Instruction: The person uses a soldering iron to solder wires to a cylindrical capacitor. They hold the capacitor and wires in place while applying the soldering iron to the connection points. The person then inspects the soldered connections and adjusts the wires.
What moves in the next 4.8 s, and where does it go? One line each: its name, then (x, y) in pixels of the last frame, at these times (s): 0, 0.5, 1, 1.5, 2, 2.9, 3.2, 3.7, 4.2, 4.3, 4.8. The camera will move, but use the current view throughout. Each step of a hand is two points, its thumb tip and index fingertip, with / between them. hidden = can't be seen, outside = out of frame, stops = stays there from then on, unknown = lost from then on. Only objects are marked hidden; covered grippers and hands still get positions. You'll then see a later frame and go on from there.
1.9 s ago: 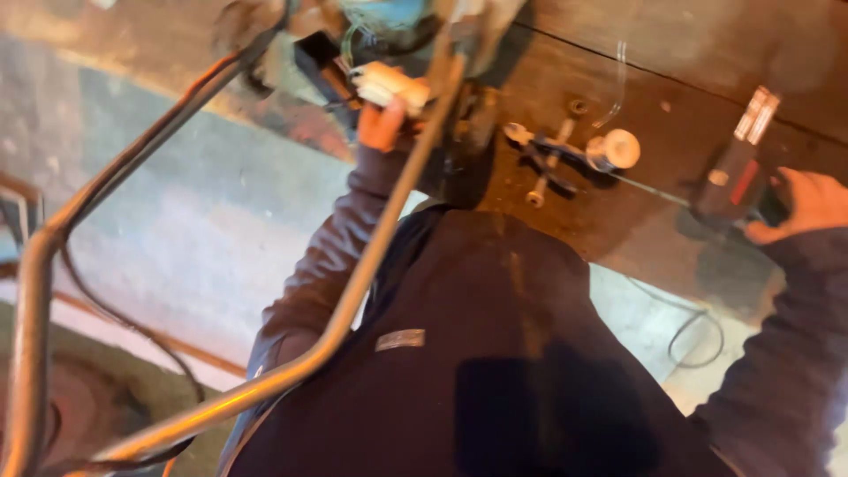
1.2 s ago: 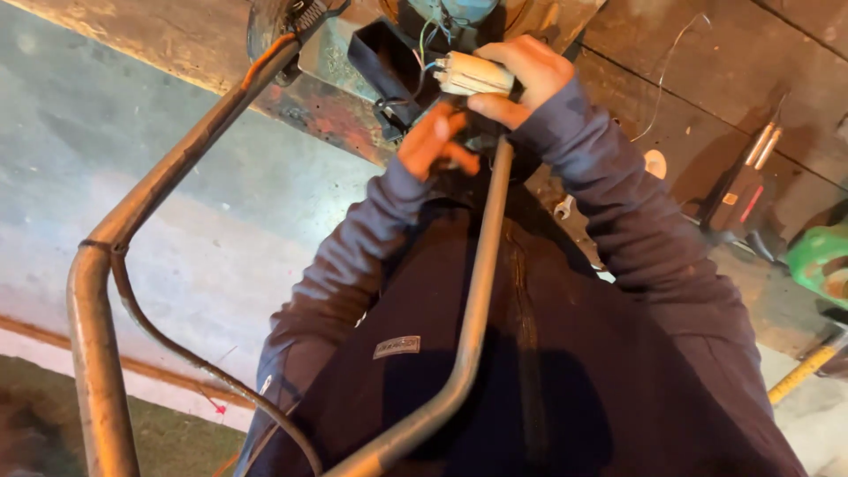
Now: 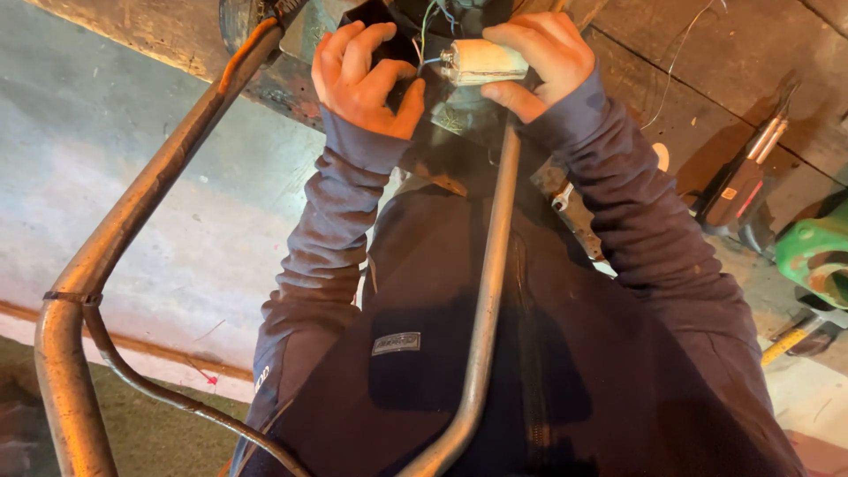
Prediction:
white cylindrical capacitor: (488, 61) (496, 50) (493, 44) (496, 49) (489, 52) (468, 81) (464, 90) (473, 86) (478, 84) stops
left hand: (418, 80)/(407, 73) (414, 93)/(413, 78) (424, 113)/(407, 82) (415, 108)/(415, 83) (436, 99)/(419, 42) (442, 99)/(448, 57) (450, 102)/(454, 62) (454, 106)/(448, 70) (464, 100)/(450, 67) (462, 98)/(452, 67) (467, 97)/(461, 64)
right hand: (485, 94)/(500, 38) (529, 55)/(521, 30) (528, 20)/(517, 26) (528, 18)/(510, 54) (522, 8)/(491, 50) (463, 106)/(466, 74) (471, 107)/(457, 79) (475, 104)/(467, 63) (475, 103)/(470, 66) (478, 104)/(467, 76) (479, 95)/(478, 70)

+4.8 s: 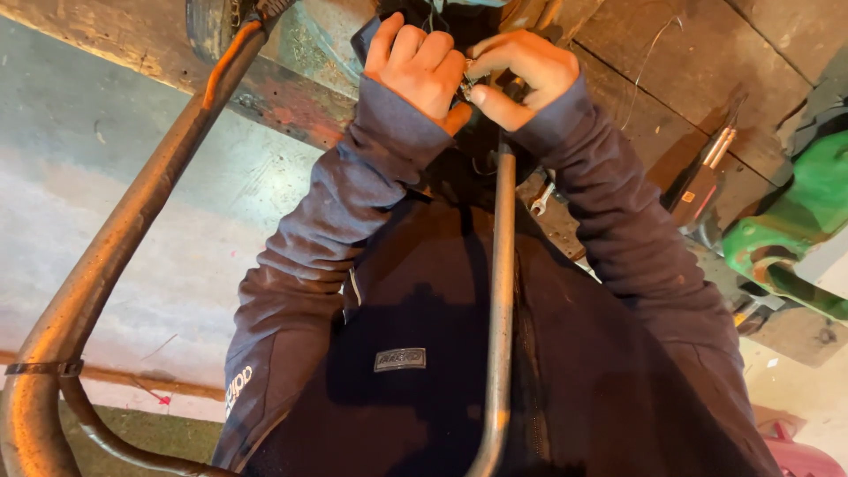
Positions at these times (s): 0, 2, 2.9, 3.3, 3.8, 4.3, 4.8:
white cylindrical capacitor: (470, 82) (465, 74) (432, 132) (436, 138) (444, 138) stops
left hand: (461, 96)/(458, 62) (470, 183)/(460, 140) (449, 159)/(403, 114) (449, 157)/(415, 117) (451, 161)/(438, 115) (462, 155)/(437, 116) (460, 153)/(436, 111)
right hand: (476, 95)/(478, 70) (693, 216)/(710, 185) (457, 136)/(447, 114) (453, 132)/(445, 117) (450, 137)/(460, 123) (460, 135)/(455, 123) (460, 134)/(456, 122)

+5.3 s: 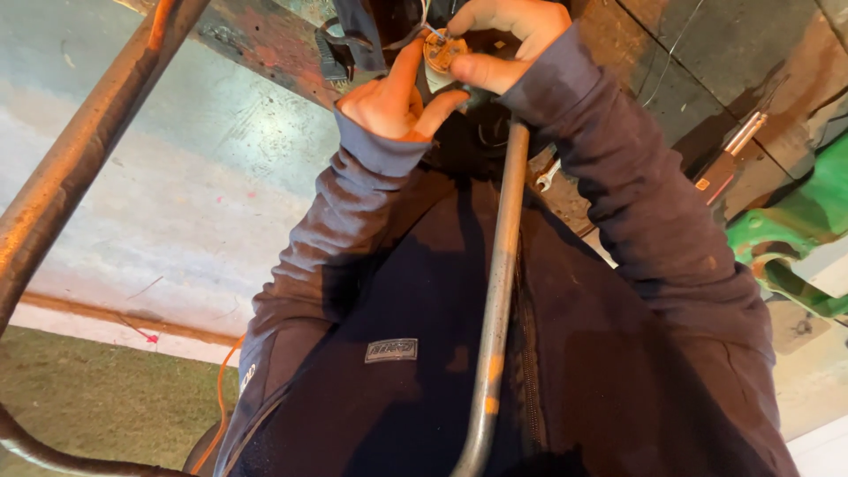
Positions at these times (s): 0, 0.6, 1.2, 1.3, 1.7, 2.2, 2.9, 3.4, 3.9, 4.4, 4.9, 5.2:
white cylindrical capacitor: (444, 61) (440, 57) (442, 63) (442, 62) (440, 63) (439, 63) (443, 62) (445, 60) (444, 66) (440, 68) (437, 76) (437, 78)
left hand: (456, 93)/(420, 35) (444, 87)/(417, 34) (451, 91)/(413, 40) (447, 92)/(413, 40) (448, 94)/(411, 41) (448, 95)/(411, 44) (454, 95)/(422, 46) (449, 89)/(422, 42) (458, 94)/(425, 45) (455, 99)/(422, 44) (439, 107)/(406, 31) (447, 106)/(410, 32)
right hand: (455, 65)/(455, 45) (466, 63)/(464, 38) (450, 64)/(457, 40) (454, 66)/(458, 45) (456, 57)/(462, 42) (450, 50)/(456, 37) (472, 75)/(466, 55) (473, 65)/(466, 67) (545, 57)/(544, 43) (476, 45)/(466, 15) (464, 99)/(466, 30) (461, 101)/(458, 41)

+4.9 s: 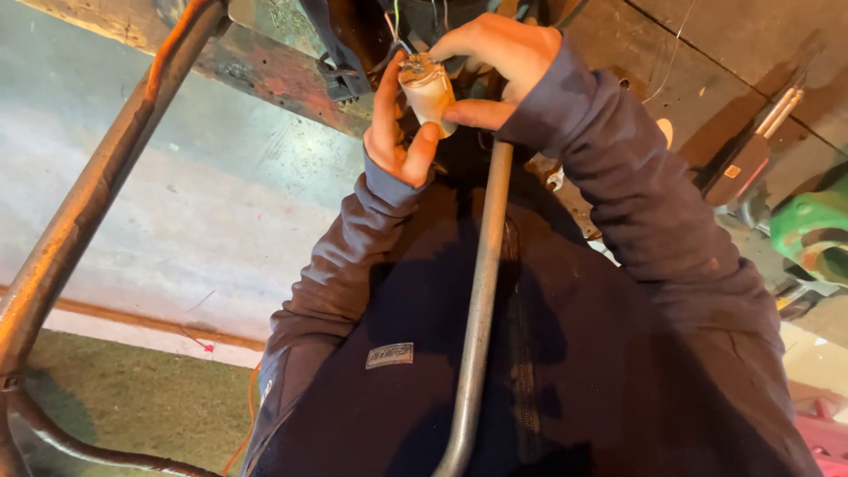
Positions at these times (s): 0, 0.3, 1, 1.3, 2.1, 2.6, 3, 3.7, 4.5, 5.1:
white cylindrical capacitor: (428, 94) (429, 96) (425, 88) (419, 92) (408, 93) (410, 99) (404, 100) stops
left hand: (430, 124)/(394, 57) (437, 122)/(397, 57) (441, 112)/(392, 56) (434, 114)/(390, 67) (428, 111)/(382, 73) (425, 118)/(385, 72) (419, 117)/(379, 72) (411, 117)/(372, 75) (420, 116)/(376, 79) (418, 117)/(376, 81)
right hand: (450, 115)/(442, 53) (448, 117)/(438, 63) (469, 69)/(471, 46) (461, 62)/(470, 38) (484, 37)/(471, 14) (476, 33)/(461, 36) (503, 19)/(518, 16) (439, 66)/(460, 45) (455, 68)/(447, 32) (450, 63)/(434, 32)

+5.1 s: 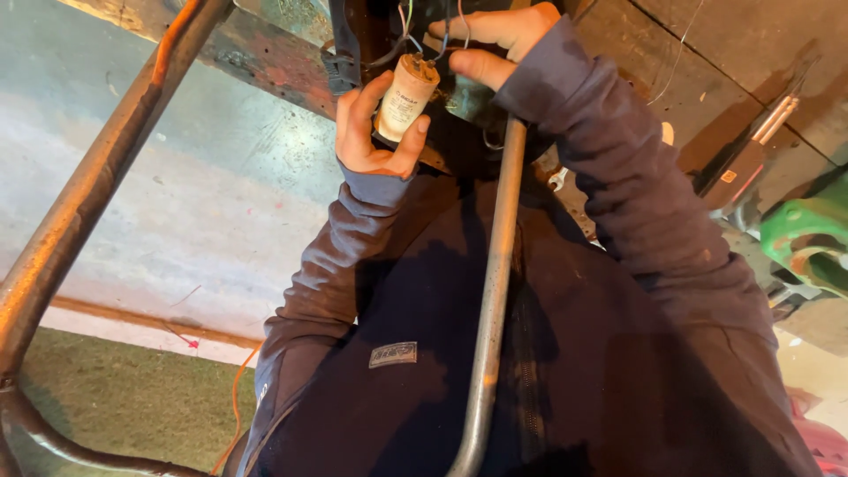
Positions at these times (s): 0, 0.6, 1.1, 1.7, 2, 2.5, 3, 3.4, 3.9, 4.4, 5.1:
white cylindrical capacitor: (407, 97) (416, 98) (418, 101) (416, 99) (416, 94) (418, 93) (420, 92) (424, 80) outside stops
left hand: (423, 116)/(383, 77) (430, 118)/(393, 75) (428, 122)/(392, 76) (429, 124)/(392, 79) (426, 123)/(392, 77) (429, 118)/(391, 75) (439, 116)/(396, 78) (429, 117)/(401, 71) (438, 117)/(401, 86) (444, 151)/(423, 151) (514, 112)/(524, 74)
right hand: (458, 62)/(444, 30) (465, 49)/(460, 51) (466, 53)/(468, 55) (453, 59)/(457, 49) (451, 57)/(438, 88) (454, 60)/(430, 73) (458, 60)/(435, 58) (465, 85)/(443, 44) (581, 102)/(574, 86) (649, 201)/(653, 188) (580, 155)/(589, 140)

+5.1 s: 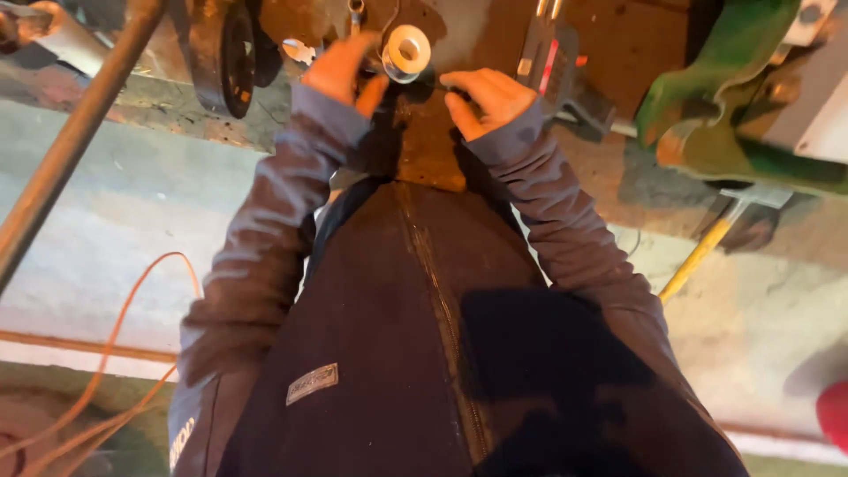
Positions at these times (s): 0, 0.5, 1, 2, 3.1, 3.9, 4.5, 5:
black soldering gun: (554, 69) (520, 37) (524, 35) (574, 195) (384, 173) (525, 281) (376, 226) (372, 238)
spool of solder wire: (405, 53) outside (407, 11) (211, 272) (289, 207) (237, 199) (249, 191) (249, 191)
left hand: (384, 74)/(371, 32) (412, 3)/outside (423, 27)/outside (227, 250)/(217, 249) (305, 197)/(302, 179) (279, 206)/(249, 169) (197, 165)/(201, 160) (153, 218)/(181, 209)
right hand: (457, 92)/(455, 73) (538, 75)/outside (527, 61)/(552, 13) (555, 248)/(533, 202) (411, 246)/(376, 206) (509, 329)/(473, 291) (393, 289)/(373, 253) (384, 307)/(368, 251)

